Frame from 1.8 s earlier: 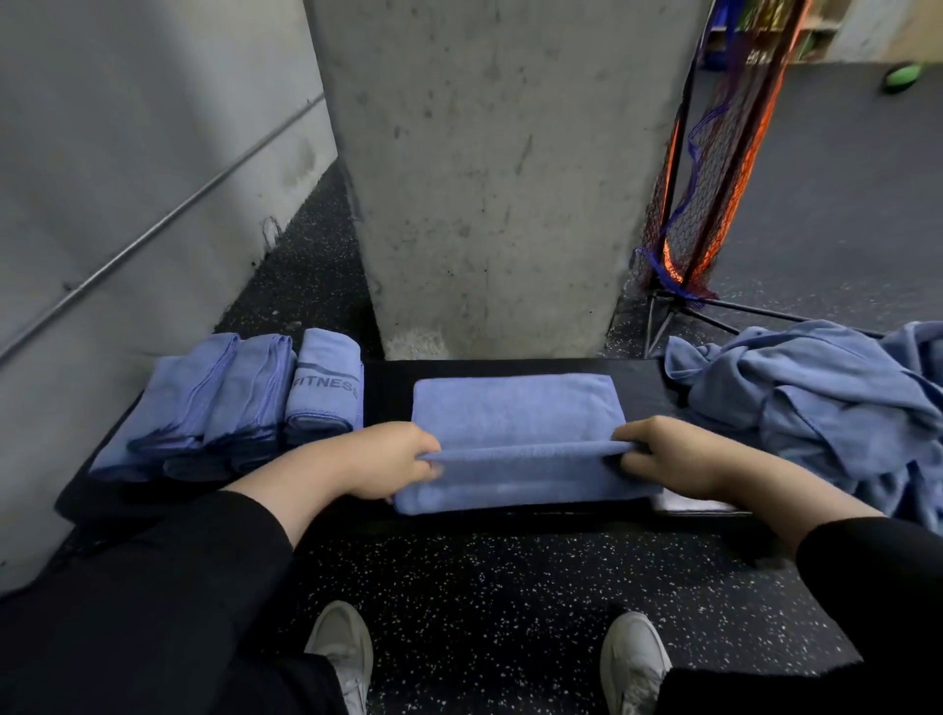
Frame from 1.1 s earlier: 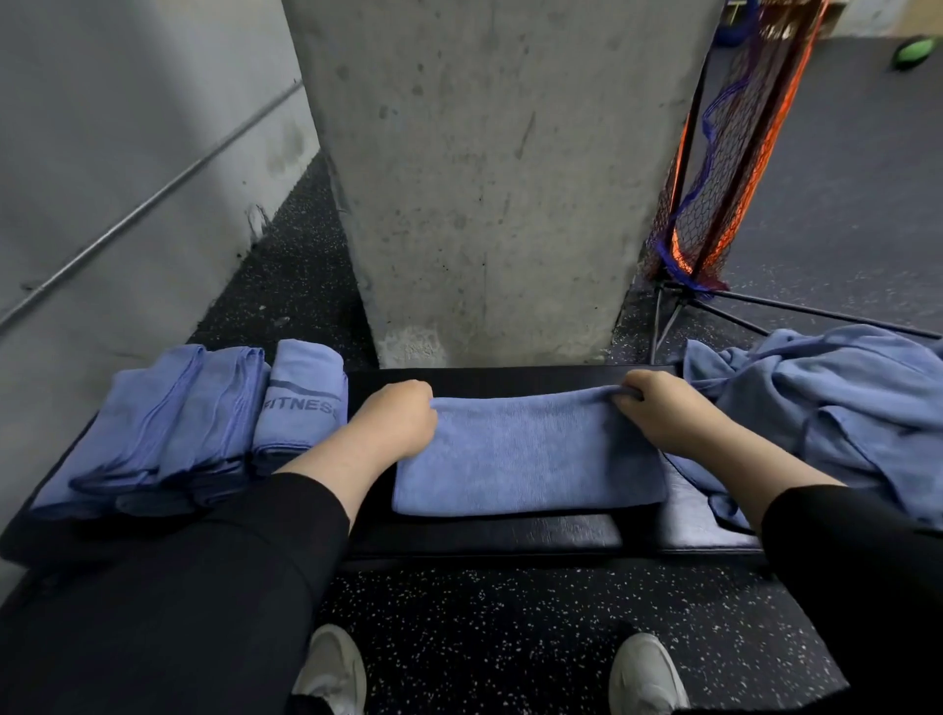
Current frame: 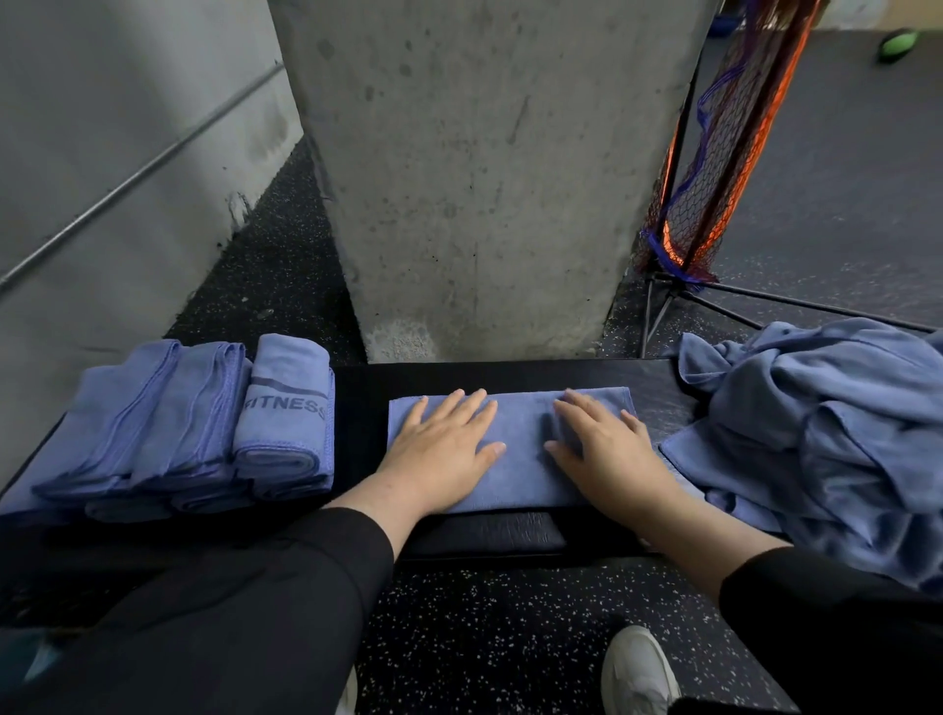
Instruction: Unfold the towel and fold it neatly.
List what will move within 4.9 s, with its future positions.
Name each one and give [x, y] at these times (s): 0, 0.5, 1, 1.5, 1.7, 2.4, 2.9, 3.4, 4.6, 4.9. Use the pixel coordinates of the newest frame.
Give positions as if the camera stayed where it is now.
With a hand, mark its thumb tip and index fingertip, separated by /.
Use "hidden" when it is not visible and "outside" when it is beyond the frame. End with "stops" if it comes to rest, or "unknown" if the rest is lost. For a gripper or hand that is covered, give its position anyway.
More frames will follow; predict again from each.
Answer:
left hand: [497, 439]/[491, 395] [443, 437]/[458, 425] [472, 477]/[482, 439] [468, 508]/[480, 468] [476, 527]/[476, 514] [490, 462]/[480, 471] [458, 393]/[448, 414] [498, 444]/[498, 411] [482, 440]/[475, 435] [500, 454]/[499, 435]
right hand: [548, 439]/[552, 405] [537, 444]/[551, 430] [539, 404]/[514, 384] [563, 552]/[549, 512] [573, 546]/[559, 518] [573, 470]/[561, 478] [555, 405]/[573, 428] [524, 410]/[527, 394] [554, 450]/[565, 448] [552, 442]/[547, 440]

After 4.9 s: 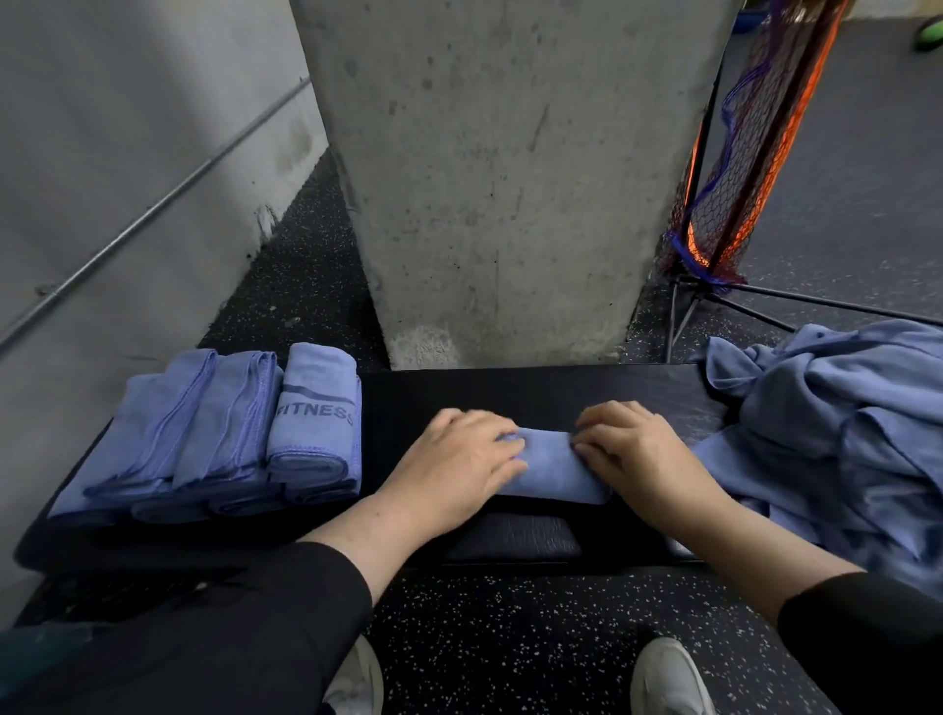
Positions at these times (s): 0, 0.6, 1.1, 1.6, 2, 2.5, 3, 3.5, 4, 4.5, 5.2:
blue towel: [545, 466] [548, 406] [403, 379] [115, 372] [161, 400] stops
blue Yoga Fitness towel: hidden hidden hidden hidden hidden hidden hidden [895, 411] [921, 388] [819, 302] [616, 432]
crumpled blue towel: hidden hidden hidden hidden hidden hidden hidden hidden hidden [891, 493] [689, 524]
left hand: [524, 461]/[523, 442] [537, 424]/[511, 390] [373, 410]/[361, 410] [75, 389]/[84, 376] [127, 416]/[127, 404] [111, 351]/[129, 342] [566, 360]/[566, 372] [726, 382]/[717, 395] [714, 379]/[704, 390] [636, 332]/[632, 327] [585, 365]/[583, 390]
right hand: [576, 449]/[571, 446] [582, 348]/[578, 380] [448, 343]/[444, 344] [173, 310]/[170, 310] [188, 354]/[202, 339] [221, 285]/[232, 290] [617, 403]/[617, 390] [935, 378]/outside [936, 327]/outside [914, 75]/[932, 70] [592, 415]/[604, 423]

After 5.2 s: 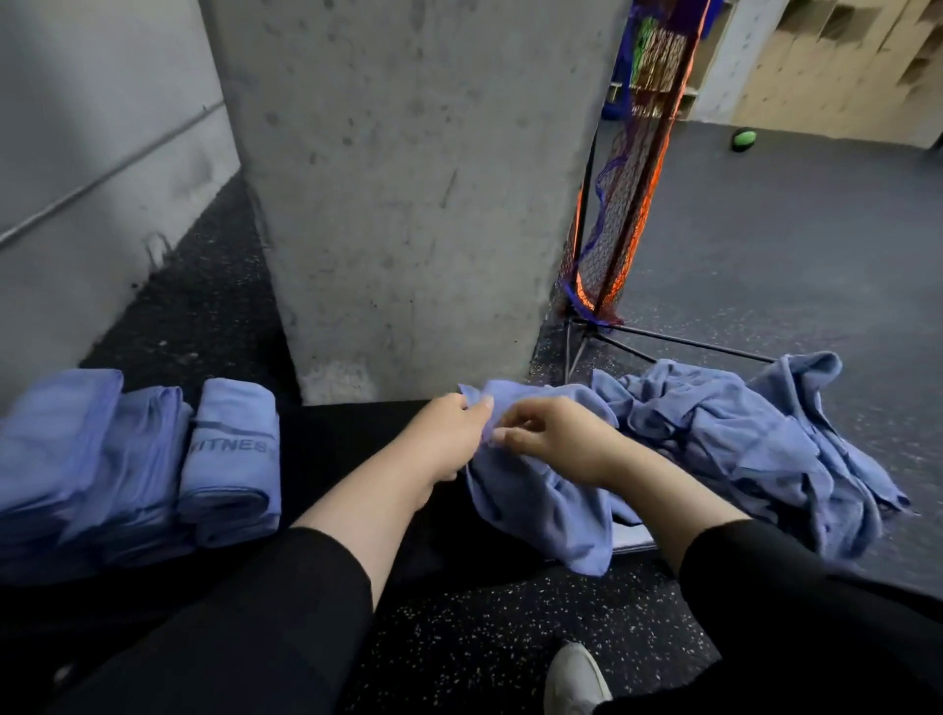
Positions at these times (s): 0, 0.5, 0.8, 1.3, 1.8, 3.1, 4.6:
blue Yoga Fitness towel: [516, 450] [503, 461] [518, 457] [405, 374] [449, 422] [418, 449] [469, 440]
crumpled blue towel: [572, 519] [565, 514] [571, 511] [527, 483] [515, 497] [487, 450] [689, 402]
left hand: [489, 394]/[489, 416] [496, 412]/[471, 404] [543, 405]/[529, 391] [351, 293]/[356, 321] [448, 441]/[451, 422] [447, 428]/[413, 422] [470, 372]/[469, 369]
right hand: [496, 437]/[507, 443] [559, 436]/[562, 431] [547, 392]/[534, 387] [524, 431]/[539, 393] [508, 474]/[526, 452] [501, 446]/[540, 381] [650, 362]/[642, 346]

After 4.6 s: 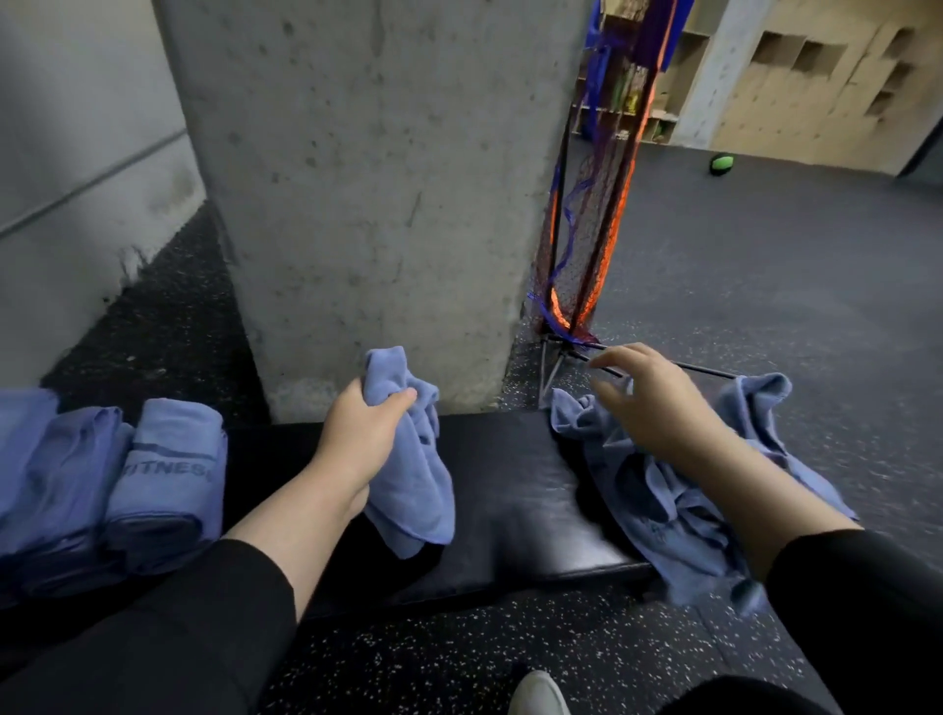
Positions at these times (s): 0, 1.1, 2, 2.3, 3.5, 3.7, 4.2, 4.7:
blue Yoga Fitness towel: [408, 460] [379, 473] [412, 438] [395, 442] [368, 466] [370, 468] [393, 458] [407, 467]
left hand: [410, 391]/[412, 388] [412, 399]/[408, 416] [407, 411]/[385, 430] [399, 364]/[378, 396] [331, 363]/[334, 388] [339, 361]/[334, 386] [354, 426]/[352, 441] [349, 433]/[354, 448]
right hand: [592, 381]/[585, 366] [425, 391]/[427, 400] [446, 367]/[442, 383] [425, 378]/[424, 389] [390, 478]/[419, 462] [399, 495]/[409, 481] [410, 432]/[435, 455] [438, 439]/[459, 456]

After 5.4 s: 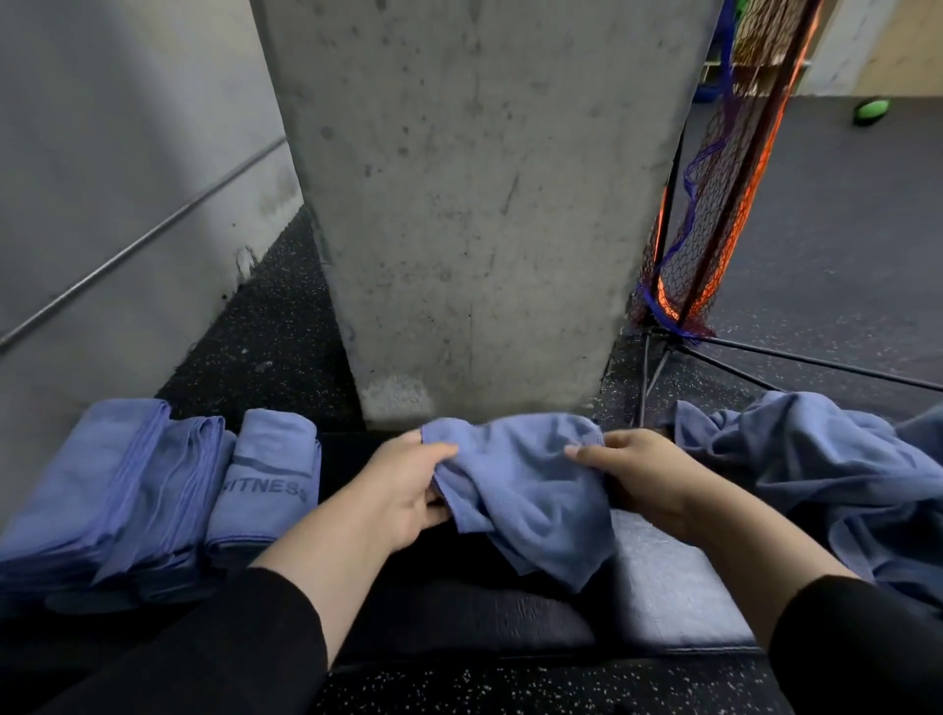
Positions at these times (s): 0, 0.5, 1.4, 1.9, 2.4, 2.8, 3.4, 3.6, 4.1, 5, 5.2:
blue Yoga Fitness towel: [528, 486] [529, 458] [513, 492] [525, 498] [522, 554] [519, 551] [519, 551] [521, 543] [519, 509] [536, 617] [538, 584]
left hand: [459, 452]/[468, 442] [430, 388]/[450, 402] [431, 419]/[447, 426] [430, 461]/[446, 436] [407, 532]/[388, 473] [443, 577]/[437, 517] [441, 611]/[442, 554] [441, 639]/[435, 599] [452, 543]/[433, 570] [410, 641]/[397, 666] [412, 527]/[397, 558]
right hand: [567, 442]/[564, 460] [610, 361]/[597, 399] [574, 451]/[568, 463] [596, 466]/[593, 469] [626, 534]/[646, 513] [597, 571]/[603, 512] [616, 630]/[611, 599] [646, 617]/[639, 597] [645, 568]/[631, 537] [648, 607]/[672, 639] [640, 518]/[662, 550]

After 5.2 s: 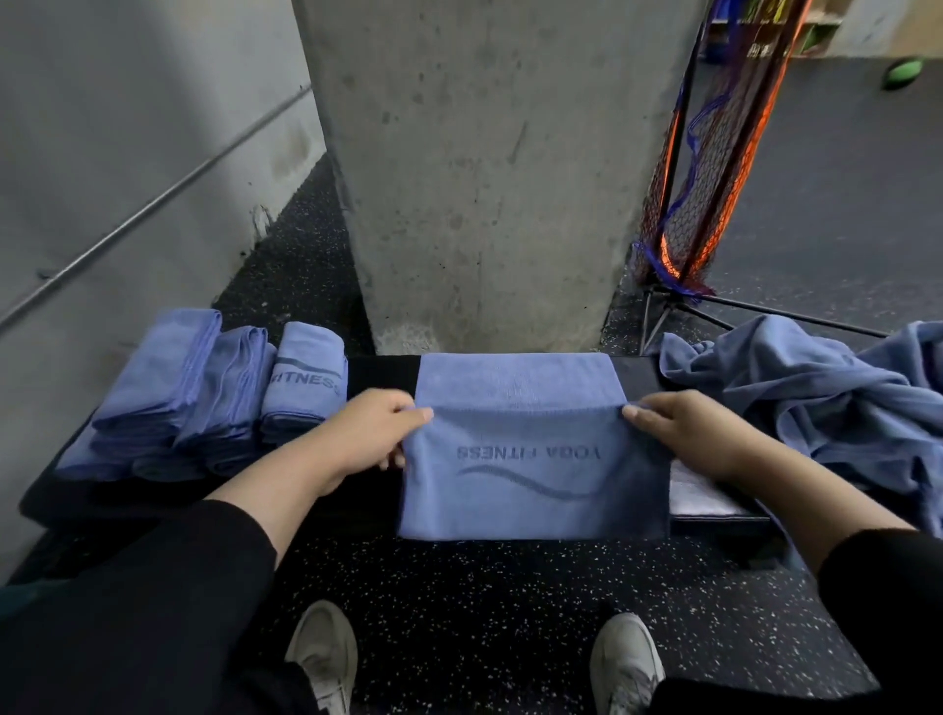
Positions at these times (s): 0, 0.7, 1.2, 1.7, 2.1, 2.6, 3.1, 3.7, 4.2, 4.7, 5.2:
blue Yoga Fitness towel: [530, 450] [523, 445] [515, 461] [520, 441] [515, 467] [525, 466] [523, 458] [526, 459] [521, 441] [508, 336] [542, 353]
left hand: [428, 412]/[416, 434] [430, 390]/[419, 406] [415, 410]/[398, 419] [439, 340]/[436, 360] [432, 391]/[425, 405] [415, 376]/[408, 396] [419, 357]/[413, 369] [431, 378]/[433, 374] [425, 344]/[419, 343] [355, 232]/[357, 235] [365, 236]/[386, 236]
right hand: [618, 409]/[636, 437] [592, 389]/[617, 414] [603, 423]/[613, 452] [585, 346]/[592, 373] [591, 393]/[617, 416] [602, 364]/[601, 387] [591, 354]/[600, 374] [588, 394]/[593, 384] [618, 366]/[619, 367] [678, 239]/[688, 248] [719, 225]/[720, 230]

